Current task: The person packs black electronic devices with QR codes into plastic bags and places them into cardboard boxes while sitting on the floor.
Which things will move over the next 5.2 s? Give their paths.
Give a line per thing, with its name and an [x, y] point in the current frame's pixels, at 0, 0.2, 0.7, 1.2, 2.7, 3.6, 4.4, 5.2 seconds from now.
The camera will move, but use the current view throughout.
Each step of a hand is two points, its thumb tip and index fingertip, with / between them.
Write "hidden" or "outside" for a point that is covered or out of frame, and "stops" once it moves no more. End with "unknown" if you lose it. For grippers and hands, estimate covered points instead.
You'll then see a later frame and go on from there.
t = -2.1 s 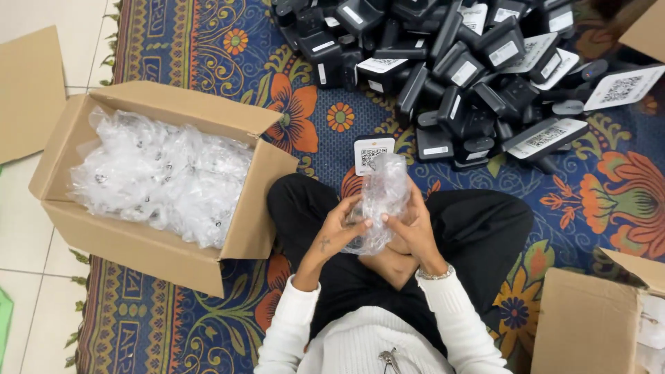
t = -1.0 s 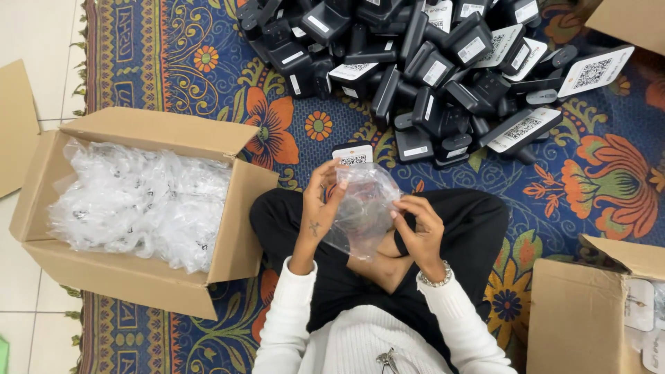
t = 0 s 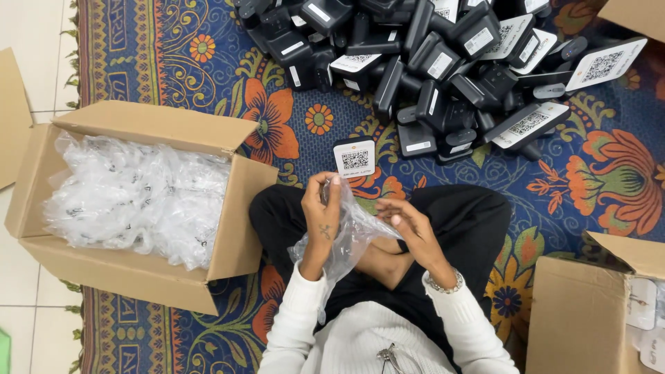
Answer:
clear plastic bag: [346, 235] [348, 235] [350, 230] [345, 229] [362, 204] [359, 147] [348, 146] [419, 200]
left hand: [337, 180]/[335, 178] [339, 182]/[331, 174] [319, 189]/[324, 186] [359, 207]/[329, 177] [420, 179]/[429, 165] [327, 74]/[334, 74] [297, 93]/[306, 91] [333, 148]/[339, 149]
right hand: [396, 215]/[385, 200] [397, 222]/[383, 210] [407, 215]/[405, 204] [402, 220]/[401, 208] [419, 175]/[422, 172] [395, 198]/[399, 188] [367, 190]/[377, 183] [512, 191]/[524, 191]

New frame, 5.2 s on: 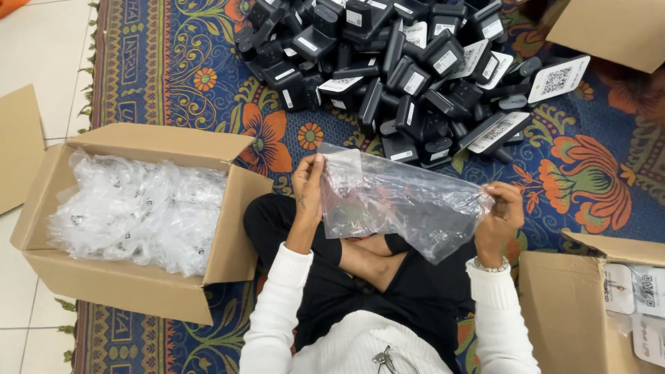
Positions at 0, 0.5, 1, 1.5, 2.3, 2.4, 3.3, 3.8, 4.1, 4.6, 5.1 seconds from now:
clear plastic bag: [400, 203] [419, 211] [428, 216] [425, 204] [419, 207] [415, 202] [372, 200] [371, 208] [379, 210] [373, 206] [340, 185]
left hand: [320, 159]/[326, 159] [346, 175]/[347, 176] [370, 203]/[375, 196] [367, 208]/[368, 192] [360, 215]/[356, 194] [355, 211]/[349, 191] [306, 214]/[306, 208] [308, 216]/[306, 211] [320, 230]/[322, 218] [312, 220]/[299, 203] [298, 204]/[295, 190]
right hand: [483, 191]/[492, 190] [491, 198]/[504, 194] [484, 203]/[489, 199] [485, 224]/[480, 223] [486, 237]/[485, 240] [485, 229]/[482, 232] [444, 206]/[443, 208] [442, 210]/[441, 212] [445, 211]/[444, 212] [445, 214]/[444, 215] [403, 199]/[401, 196]

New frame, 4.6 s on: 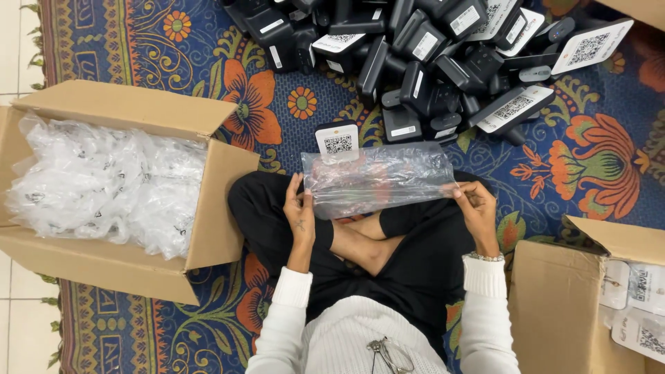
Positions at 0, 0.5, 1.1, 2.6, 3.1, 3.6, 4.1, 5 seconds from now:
clear plastic bag: [378, 179] [344, 158] [331, 173] [311, 145] [345, 145] [350, 154] [371, 140] [366, 137]
black device with white QR code face: [338, 143] [338, 143] hidden [442, 159] [456, 192] [419, 190] [432, 178] [414, 179]
left hand: [311, 192]/[296, 173] [296, 180]/[294, 164] [371, 155]/[379, 151] [355, 135]/[350, 137] [380, 145]/[388, 134] [393, 168]/[411, 147] [392, 177]/[417, 135] [420, 213]/[436, 186]
right hand: [456, 191]/[455, 192] [412, 174]/[410, 171] [387, 169]/[390, 163] [467, 161]/[453, 153] [475, 181]/[463, 170] [448, 176]/[429, 173] [456, 189]/[451, 174] [434, 201]/[437, 189]

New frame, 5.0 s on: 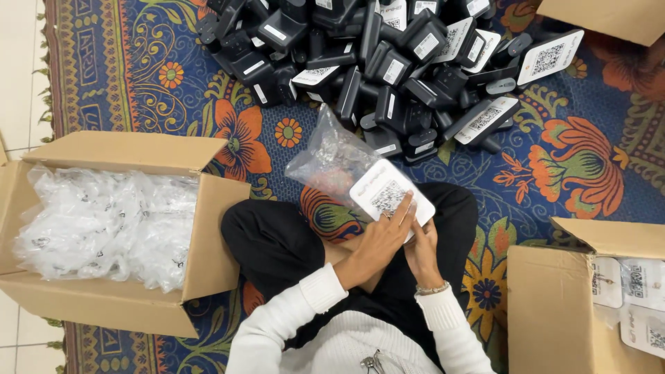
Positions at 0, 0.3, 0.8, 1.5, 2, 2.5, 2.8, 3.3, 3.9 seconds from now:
clear plastic bag: [338, 161] [363, 176] [382, 207] [349, 187] [349, 189] [349, 182] stops
black device with white QR code face: [391, 196] [384, 201] [379, 192] [350, 179] [351, 184] [349, 178] [351, 177] [356, 182] [351, 184]
left hand: [396, 228]/[408, 200] [408, 254]/[425, 234] [414, 270]/[428, 254] [351, 214]/[359, 200] [343, 226]/[347, 217] [319, 193]/[316, 191] [328, 202]/[324, 190] [336, 187]/[332, 165] [336, 191]/[345, 172]
right hand: [412, 216]/[415, 204] [405, 227]/[400, 218] [384, 217]/[384, 208] [365, 193]/[371, 180] [369, 225]/[371, 187] [381, 177]/[383, 172] [389, 190]/[387, 178] [382, 187]/[381, 178] [372, 198]/[355, 179]

